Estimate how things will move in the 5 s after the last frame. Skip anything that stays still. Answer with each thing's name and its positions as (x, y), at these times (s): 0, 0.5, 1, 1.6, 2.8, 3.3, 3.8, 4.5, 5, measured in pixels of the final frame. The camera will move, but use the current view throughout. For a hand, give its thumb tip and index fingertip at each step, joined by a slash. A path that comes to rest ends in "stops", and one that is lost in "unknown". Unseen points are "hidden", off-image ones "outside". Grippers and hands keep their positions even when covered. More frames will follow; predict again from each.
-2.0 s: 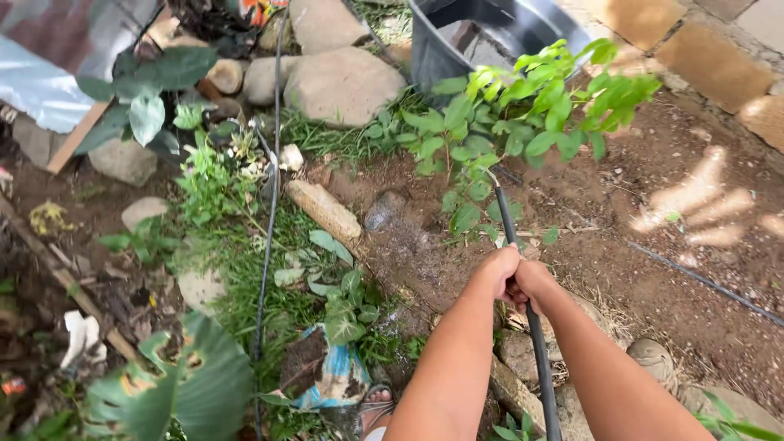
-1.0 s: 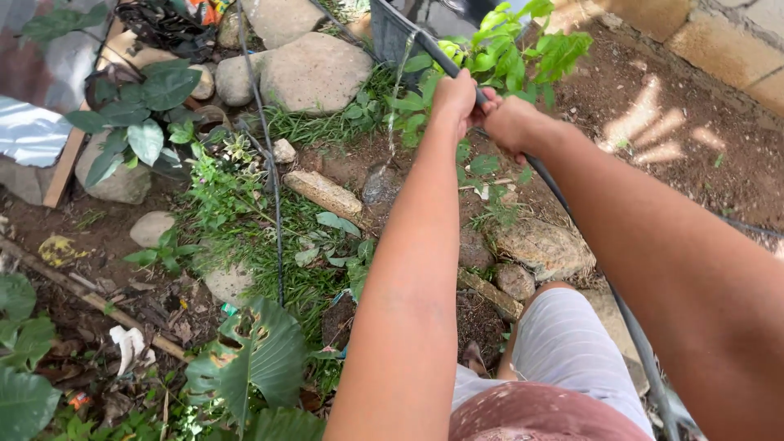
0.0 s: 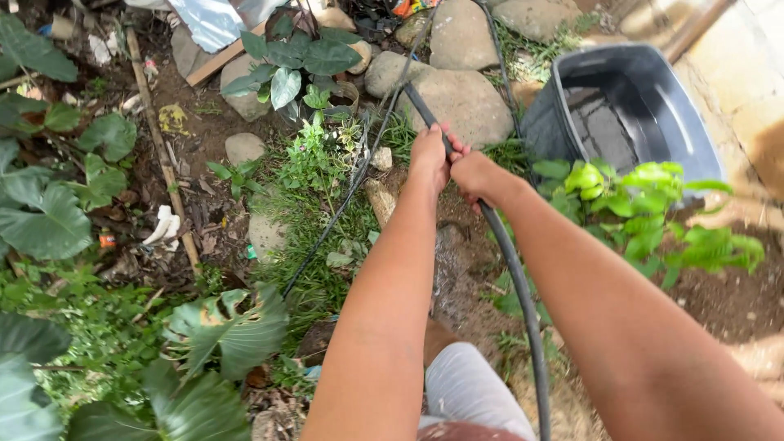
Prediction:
black garden hose: (488, 213) (472, 158) (475, 160) (482, 166) (458, 148) (462, 150) (457, 150) (443, 159) (442, 163)
left hand: (435, 123)/(447, 127) (409, 90)/(424, 94) (412, 84)/(413, 88) (422, 91)/(404, 93) (395, 70)/(377, 79) (401, 78)/(384, 85) (396, 81)/(405, 94) (391, 110)/(405, 124) (388, 109)/(408, 123)
right hand: (461, 180)/(459, 179) (429, 107)/(435, 131) (435, 110)/(442, 132) (439, 122)/(447, 141) (423, 117)/(419, 124) (439, 129)/(419, 117) (418, 102)/(427, 126) (420, 134)/(412, 98) (423, 150)/(412, 131)

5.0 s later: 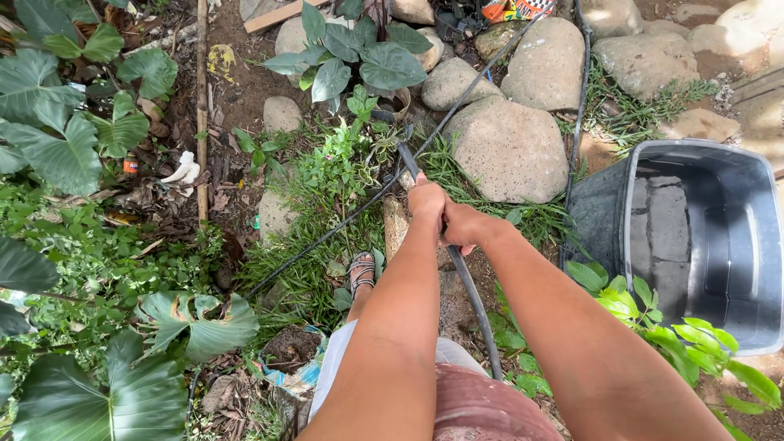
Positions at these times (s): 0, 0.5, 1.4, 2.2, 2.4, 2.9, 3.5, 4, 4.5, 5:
black garden hose: (456, 256) (452, 248) (456, 239) (436, 199) (424, 198) (418, 179) (403, 166) (417, 147) (406, 155) (391, 144)
left hand: (420, 172)/(438, 191) (419, 162)/(435, 180) (417, 133)/(430, 152) (419, 125)/(435, 140) (406, 128)/(419, 150) (413, 91)/(429, 110) (377, 126)/(404, 143) (400, 147)/(423, 171) (386, 155)/(411, 181) (387, 152)/(401, 172)
right hand: (437, 245)/(435, 213) (434, 232)/(436, 212) (434, 207)/(452, 150) (420, 123)/(422, 101) (410, 103)/(416, 88) (411, 76)/(412, 77) (396, 97)/(393, 107) (415, 109)/(409, 117) (408, 131)/(402, 131) (380, 111)/(375, 120)

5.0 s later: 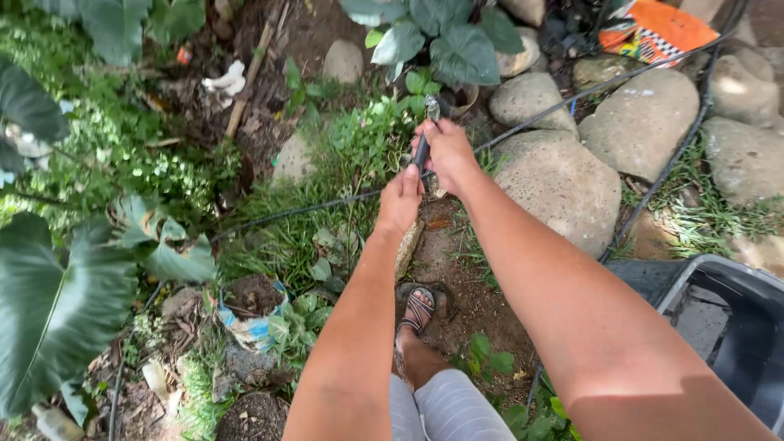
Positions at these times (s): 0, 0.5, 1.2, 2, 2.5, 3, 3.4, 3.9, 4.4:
black garden hose: (421, 154) (416, 170) (387, 173) (412, 152) (449, 97) (464, 13) outside outside (461, 15)
left hand: (412, 162)/(420, 188) (406, 186)/(415, 215) (380, 189)/(385, 226) (401, 172)/(398, 200) (437, 128)/(426, 164) (463, 34)/(446, 89) (466, 6)/(444, 63) (474, 38)/(456, 73) (451, 63)/(438, 99)
right hand: (423, 114)/(414, 121) (426, 121)/(415, 135) (388, 156)/(378, 167) (412, 134)/(402, 146) (440, 111)/(433, 114) (440, 52)/(438, 42) (451, 18)/(444, 23) (465, 3)/outside (446, 34)/outside

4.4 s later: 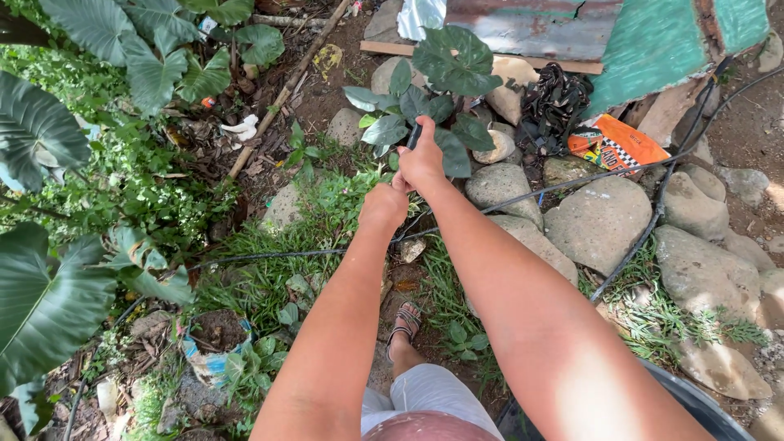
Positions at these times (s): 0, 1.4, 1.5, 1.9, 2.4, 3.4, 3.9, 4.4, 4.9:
black garden hose: (413, 138) (371, 183) (371, 189) (369, 200) (364, 205) (365, 212) (365, 196) (365, 185) (379, 167)
left hand: (399, 173)/(392, 194) (352, 218)/(349, 239) (351, 223)/(348, 244) (351, 236)/(348, 254) (347, 241)/(343, 258) (347, 245)/(341, 261) (352, 230)/(346, 249) (355, 212)/(349, 231) (374, 197)/(366, 208)
right hand: (401, 149)/(420, 117) (363, 190)/(379, 162) (362, 195)/(379, 168) (360, 207)/(376, 180) (355, 214)/(371, 186) (359, 222)/(380, 188) (360, 205)/(381, 173) (352, 200)/(380, 153) (367, 182)/(401, 131)

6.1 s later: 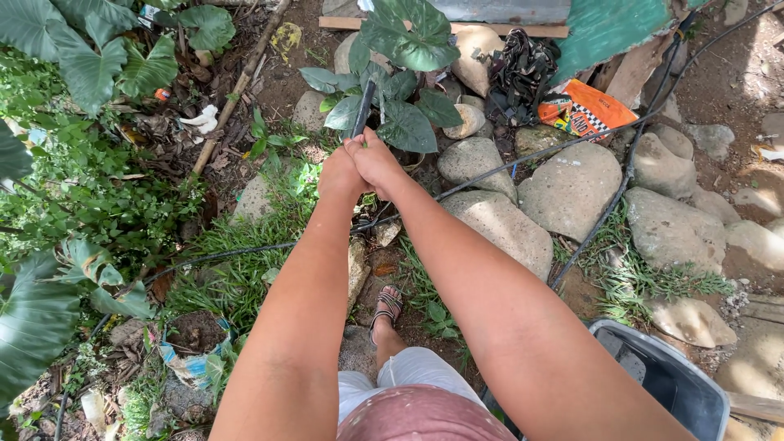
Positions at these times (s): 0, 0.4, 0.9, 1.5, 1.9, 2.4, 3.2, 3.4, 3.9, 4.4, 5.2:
black garden hose: (361, 116) (358, 112) (352, 96) (338, 85) (333, 75) (316, 128) (313, 162) (316, 155) (344, 137) (363, 120) (372, 99)
left hand: (365, 141)/(357, 161) (359, 131)/(354, 156) (355, 118)/(345, 139) (335, 96)/(328, 124) (337, 94)/(328, 99) (319, 151)/(309, 105) (312, 185)/(313, 147) (319, 176)/(317, 137) (347, 159)/(345, 117) (363, 145)/(362, 103) (370, 126)/(370, 83)
right hand: (345, 140)/(347, 135) (342, 133)/(345, 132) (335, 117)/(341, 107) (354, 120)/(317, 139) (323, 149)/(303, 154) (305, 164)/(295, 186) (314, 177)/(290, 206) (317, 169)/(293, 204) (344, 151)/(319, 187) (360, 136)/(337, 171) (368, 116)/(345, 151)

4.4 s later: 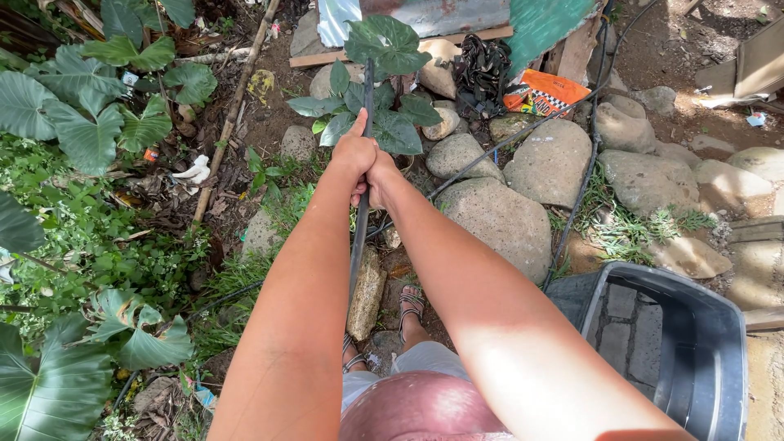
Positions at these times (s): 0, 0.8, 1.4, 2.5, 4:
black garden hose: (369, 120) (374, 101) (371, 105) (381, 80) (563, 54)
left hand: (372, 144)/(363, 108) (375, 125)/(368, 89) (375, 127)/(366, 93) (380, 101)/(372, 78) (568, 57)/(551, 71)
right hand: (370, 134)/(357, 167) (374, 115)/(361, 148) (372, 116)/(359, 149) (389, 117)/(393, 114) (574, 26)/(565, 28)

